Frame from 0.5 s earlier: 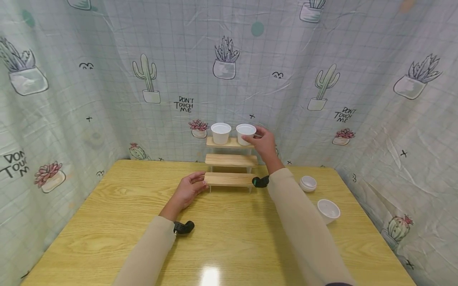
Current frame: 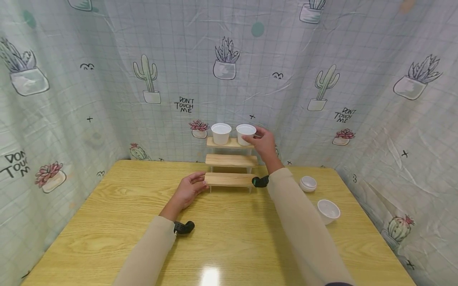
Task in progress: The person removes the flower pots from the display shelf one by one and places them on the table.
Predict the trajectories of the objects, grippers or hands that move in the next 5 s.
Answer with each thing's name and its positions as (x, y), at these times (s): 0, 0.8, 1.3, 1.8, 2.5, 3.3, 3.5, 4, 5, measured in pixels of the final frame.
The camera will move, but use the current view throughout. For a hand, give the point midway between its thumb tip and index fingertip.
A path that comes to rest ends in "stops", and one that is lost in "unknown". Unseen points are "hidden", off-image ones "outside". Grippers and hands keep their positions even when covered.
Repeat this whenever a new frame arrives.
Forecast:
right hand: (245, 132) (248, 134) (252, 137) (254, 143) (258, 157) (269, 179) (272, 185) (284, 197) (297, 201)

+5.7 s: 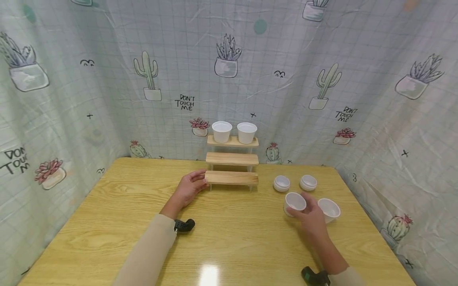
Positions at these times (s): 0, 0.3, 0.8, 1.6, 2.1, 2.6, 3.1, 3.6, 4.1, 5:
white plastic flower pot: (295, 204) (295, 204) (296, 204) (296, 204) (297, 205) (296, 206) (289, 205) (284, 205) (277, 201) (267, 192)
right hand: (294, 201) (294, 201) (293, 201) (292, 202) (292, 203) (291, 204) (286, 204) (282, 201) (271, 197) (260, 188)

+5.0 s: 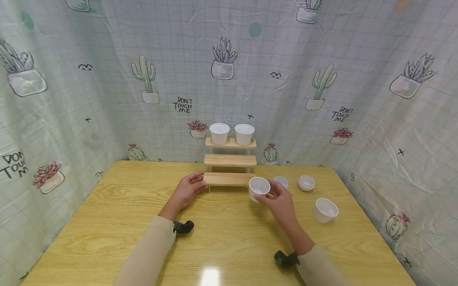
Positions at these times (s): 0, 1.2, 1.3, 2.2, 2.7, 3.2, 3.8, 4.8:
white plastic flower pot: (259, 189) (237, 170) (235, 169) (223, 159) (221, 154) stops
right hand: (258, 188) (236, 169) (235, 168) (223, 157) (220, 152) (218, 152) (218, 151) (229, 161)

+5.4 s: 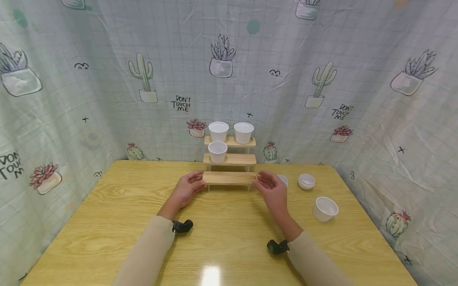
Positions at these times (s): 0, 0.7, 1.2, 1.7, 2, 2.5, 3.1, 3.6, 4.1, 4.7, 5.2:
right hand: (255, 177) (281, 195) (296, 201) (315, 205) (323, 206) (330, 205) (326, 206) (327, 207) (326, 208) (324, 207) (321, 206)

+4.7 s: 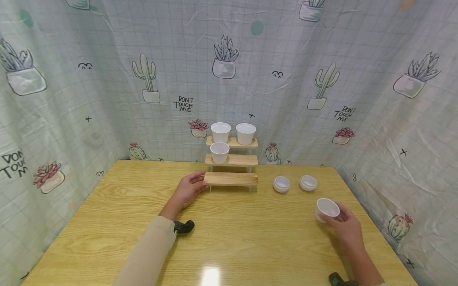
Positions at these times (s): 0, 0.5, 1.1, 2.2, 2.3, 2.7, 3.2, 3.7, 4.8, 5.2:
white plastic flower pot: (327, 211) (323, 209) (318, 208) (304, 204) (302, 204) (290, 202) (280, 198) (275, 195) (265, 184) (259, 177)
right hand: (326, 209) (323, 208) (318, 207) (303, 203) (301, 202) (290, 200) (280, 197) (275, 194) (264, 183) (259, 176)

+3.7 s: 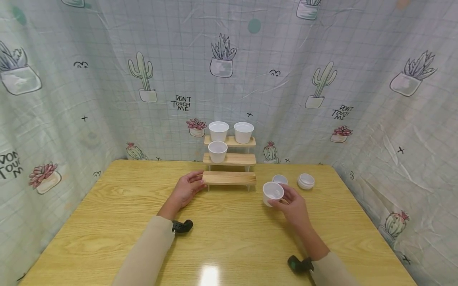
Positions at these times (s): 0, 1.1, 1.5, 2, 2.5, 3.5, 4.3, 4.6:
white plastic flower pot: (273, 194) (263, 183) (257, 176) (252, 168) (249, 161) (244, 153) stops
right hand: (273, 193) (262, 182) (257, 175) (252, 167) (249, 159) (245, 151) stops

